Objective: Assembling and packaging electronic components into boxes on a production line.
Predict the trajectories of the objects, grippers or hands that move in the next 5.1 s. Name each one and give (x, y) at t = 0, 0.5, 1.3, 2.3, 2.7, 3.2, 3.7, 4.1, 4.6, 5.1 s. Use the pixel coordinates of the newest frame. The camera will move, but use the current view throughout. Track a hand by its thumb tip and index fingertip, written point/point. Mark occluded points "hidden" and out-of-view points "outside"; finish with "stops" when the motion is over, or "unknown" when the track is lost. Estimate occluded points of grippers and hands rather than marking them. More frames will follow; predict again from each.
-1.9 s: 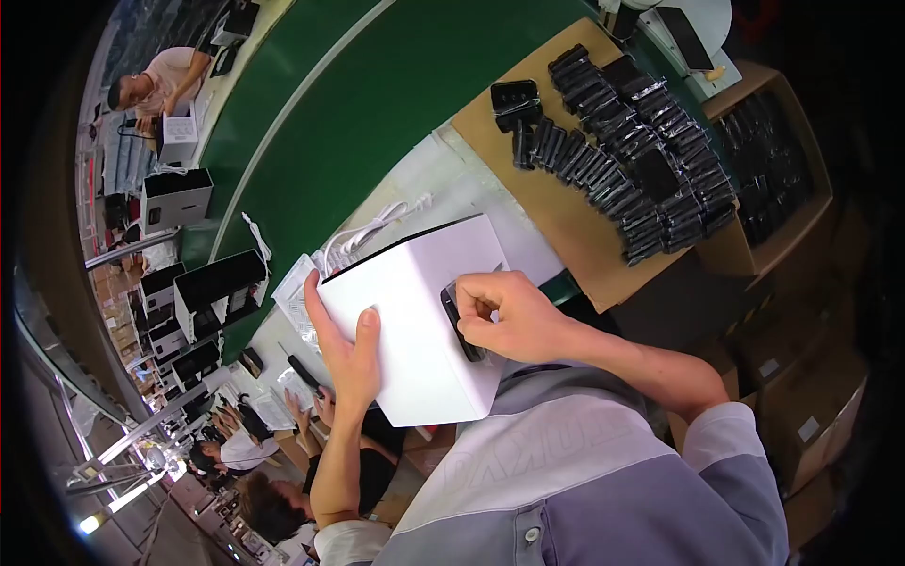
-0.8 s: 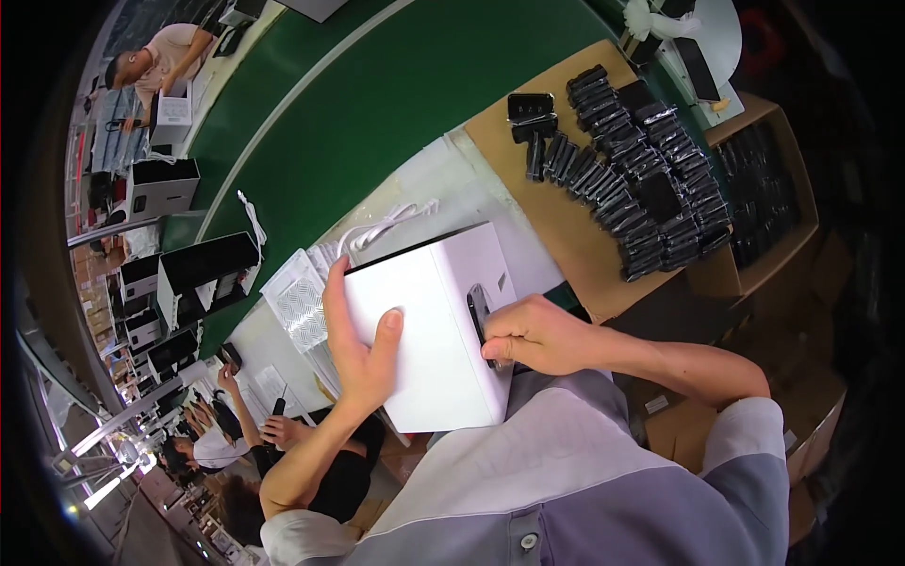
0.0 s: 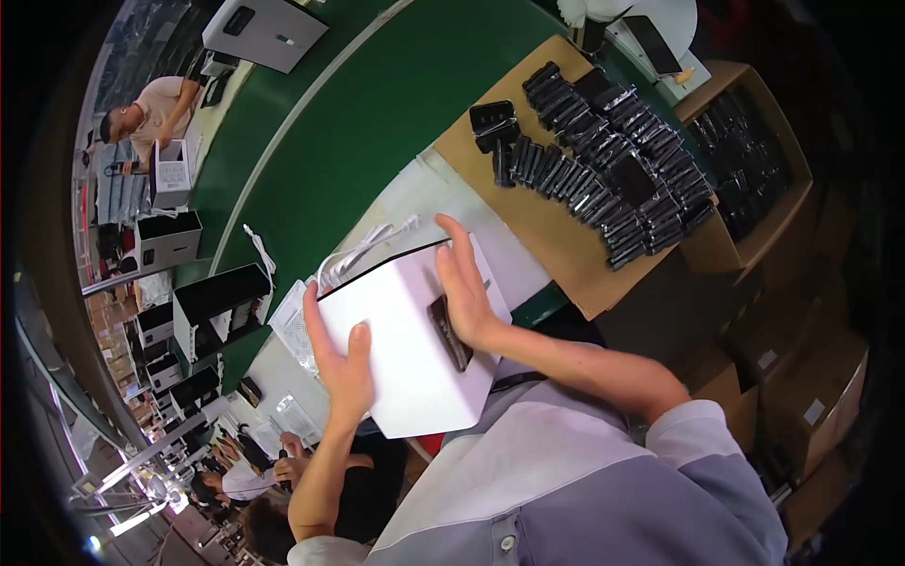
white and black appliance: (410, 337) (415, 338) (350, 120) outside (287, 17) stops
black control panel: (450, 333) (467, 324) (422, 112) hidden hidden hidden hidden hidden hidden hidden
white and black appliance: (221, 310) (221, 310) (221, 310) (221, 310) (221, 310) (218, 278) (177, 236) (386, 281) (455, 259) (454, 256)
white vented cover panel: (294, 328) (294, 328) (294, 328) (294, 328) (294, 328) (294, 328) (294, 328) (294, 328) (294, 328) (333, 348)
left hand: (362, 319)/(311, 282) (376, 365)/(375, 347) (314, 109)/(317, 112) outside (281, 151)/(274, 118) (206, 307)/(186, 272) (136, 260)/(119, 206) (307, 225)/(328, 187) (389, 217)/(375, 192) (370, 359)/(364, 361)
right hand: (453, 246)/(454, 213) (489, 287)/(493, 243) (523, 257)/(519, 243) (524, 281)/(525, 269) (531, 271)/(532, 255) (526, 261)/(524, 252) (447, 195)/(424, 237) (509, 222)/(512, 193) (548, 247)/(550, 223) (570, 252)/(565, 230)

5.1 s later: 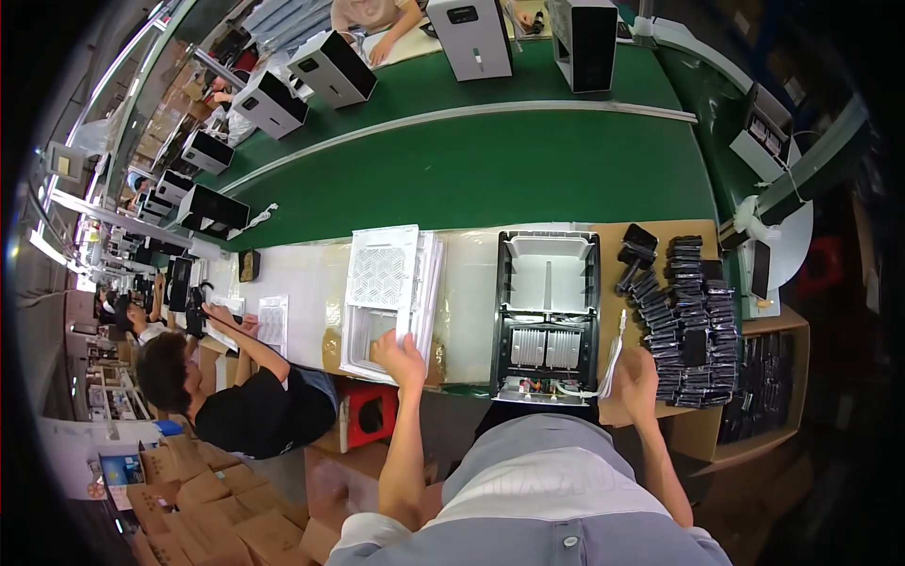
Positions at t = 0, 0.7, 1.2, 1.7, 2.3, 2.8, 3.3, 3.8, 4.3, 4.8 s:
white and black appliance: (546, 316) (546, 316) (546, 316) (546, 316) (546, 316) (546, 316) (535, 311) (524, 324) (533, 302) (550, 299)
white vented cover panel: (379, 301) (518, 309) (567, 336) (549, 316) (551, 312) (545, 314) (538, 311) hidden hidden hidden
black control panel: (694, 347) (694, 347) (694, 347) (694, 347) (694, 347) (694, 347) (699, 345) (705, 348) (684, 399) (638, 393)
left hand: (408, 335)/(400, 333) (410, 273)/(407, 257) (522, 257)/(522, 240) (521, 234)/(525, 226) (555, 243)/(561, 226) (555, 241)/(569, 216) (531, 406)/(524, 392) (510, 322)/(498, 307) (514, 251)/(513, 232) (615, 377)/(618, 358)
right hand: (625, 369)/(632, 351) (621, 331)/(619, 305) (581, 420)/(564, 423) (545, 393)/(528, 408) (484, 367)/(503, 339) (508, 381)/(530, 351) (687, 369)/(692, 363) (698, 367)/(700, 366) (709, 406)/(696, 398) (672, 389)/(656, 370)

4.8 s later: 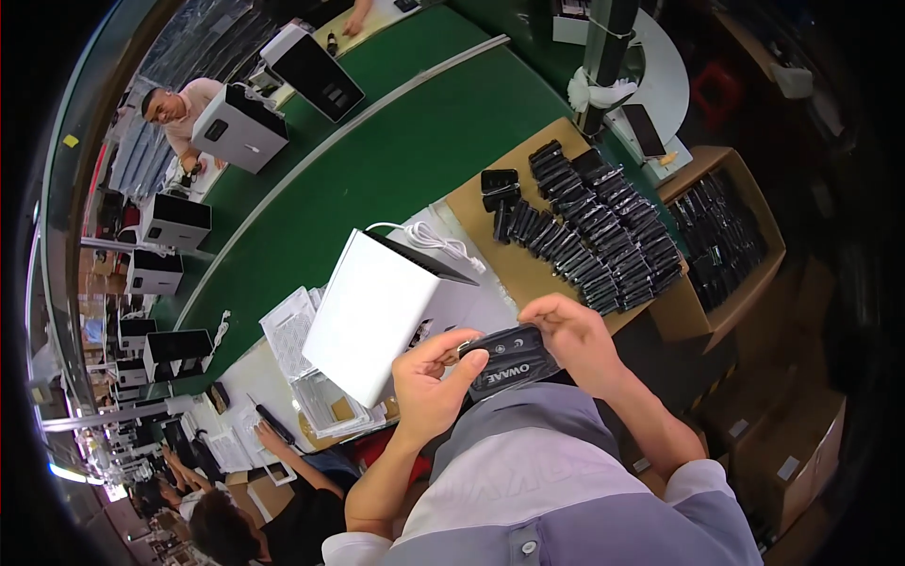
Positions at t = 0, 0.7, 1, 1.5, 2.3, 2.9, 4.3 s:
black control panel: (506, 359) (501, 356) (509, 360) (510, 361) (498, 309) (518, 338) (486, 307)
left hand: (478, 354)/(476, 332) (459, 355)/(456, 345) (466, 357)/(465, 349) (473, 366)/(473, 352) (497, 343)/(492, 326) (491, 348)/(486, 318) (470, 338)/(478, 328)
right hand: (546, 334)/(525, 320) (539, 340)/(530, 333) (544, 337)/(544, 336) (525, 359)/(530, 351) (510, 346)/(510, 307) (528, 317)/(519, 311) (501, 317)/(497, 317)

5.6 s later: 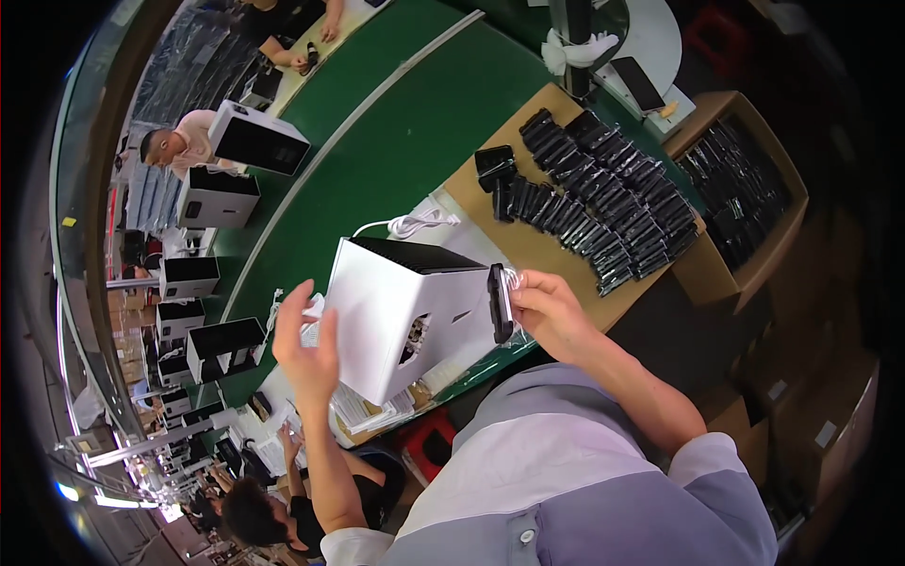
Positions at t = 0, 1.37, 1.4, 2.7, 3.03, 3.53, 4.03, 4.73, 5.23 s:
white and black appliance: (407, 314) (409, 318) (409, 319) (395, 321) (400, 323) (408, 318) (410, 327) (332, 78) (343, 33)
black control panel: (501, 303) (448, 321) (448, 321) (456, 326) (460, 327) (446, 325) (456, 326) (377, 89) (344, 8)
left hand: (327, 309)/(310, 284) (359, 314)/(353, 298) (360, 315)/(355, 298) (367, 311)/(360, 294) (367, 310)/(360, 291) (358, 309)/(352, 291) (368, 338)/(364, 323) (300, 81)/(306, 85) (296, 24)/(303, 27)
right hand: (513, 294)/(511, 298) (455, 325)/(467, 327) (454, 325)/(466, 326) (469, 361)/(484, 349) (475, 358)/(487, 344) (472, 285)/(479, 231) (506, 300)/(513, 280) (531, 281)/(538, 269) (538, 303)/(544, 291)

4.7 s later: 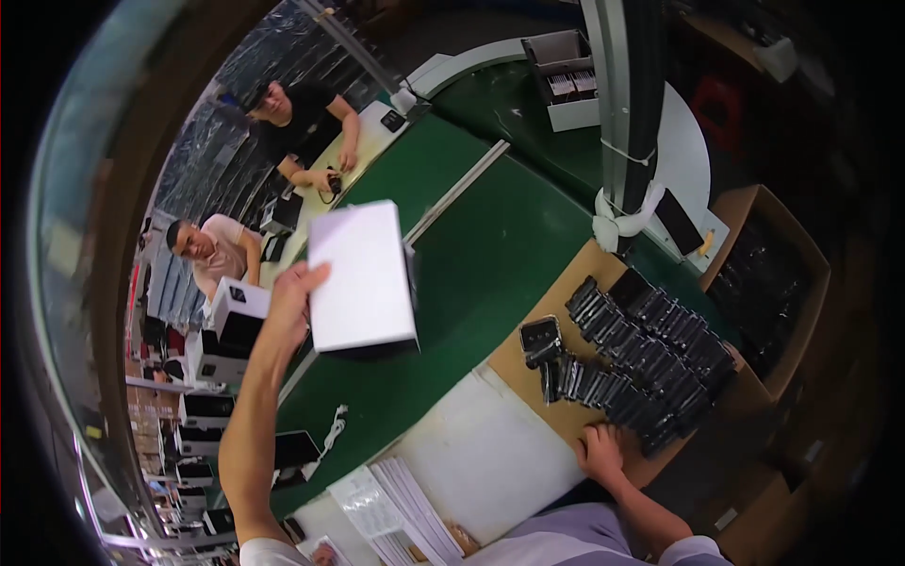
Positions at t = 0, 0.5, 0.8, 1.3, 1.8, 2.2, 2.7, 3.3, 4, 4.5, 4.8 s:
white and black appliance: (363, 277) (352, 182) (346, 195) (324, 138) stops
black control panel: (413, 276) (358, 141) hidden hidden hidden hidden hidden hidden hidden hidden hidden
white and black appliance: (293, 456) (293, 456) (293, 456) (276, 449) (275, 433) (277, 416) (477, 488) (456, 524) outside stops
white vented cover panel: (375, 521) (375, 521) (375, 521) (375, 521) (375, 521) (375, 521) (375, 521) (375, 521) (383, 524) (371, 538) (404, 528)
left hand: (325, 267)/(331, 268) (309, 159)/(317, 162) (306, 192)/(304, 186) (244, 481)/(223, 449) (236, 434)/(225, 406) (204, 433)/(184, 392) (434, 417)/(453, 394) (495, 495)/(477, 482) (423, 524)/(410, 526) outside (328, 552)/(294, 549)
right hand: (578, 443)/(585, 431) (585, 459)/(591, 448) (592, 453)/(598, 439) (597, 433)/(600, 421) (550, 465)/(549, 459) (463, 366)/(447, 389) (570, 449)/(558, 436) (513, 492)/(496, 473) (500, 486)/(486, 470) (428, 483)/(395, 451) (490, 480)/(479, 464)

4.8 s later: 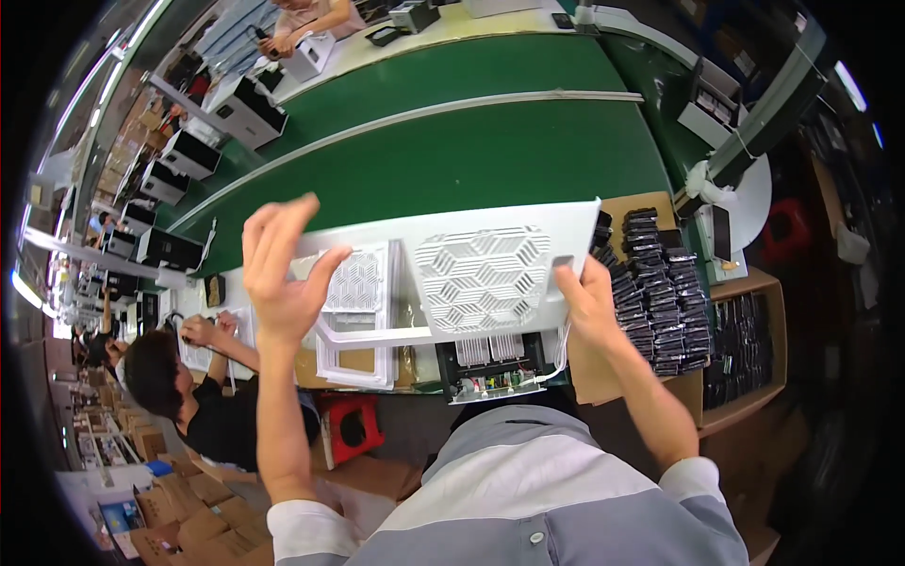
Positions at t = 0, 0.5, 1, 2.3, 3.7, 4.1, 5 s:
white and black appliance: (495, 347) (495, 347) (495, 347) (495, 347) (513, 298) (480, 269) (503, 268)
white vented cover panel: (438, 276) (503, 308) (489, 315) (493, 316) hidden hidden hidden
left hand: (336, 254)/(309, 216) (439, 243)/(438, 227) (445, 242)/(449, 230) (482, 239)/(486, 223) (433, 287)/(427, 280) (418, 224)/(401, 226) (612, 354)/(614, 339)
right hand: (552, 271)/(543, 257) (535, 394)/(523, 404) (495, 396)/(481, 411) (430, 371)/(447, 343) (623, 382)/(618, 382) (625, 370)/(618, 372) (635, 373)/(627, 373)

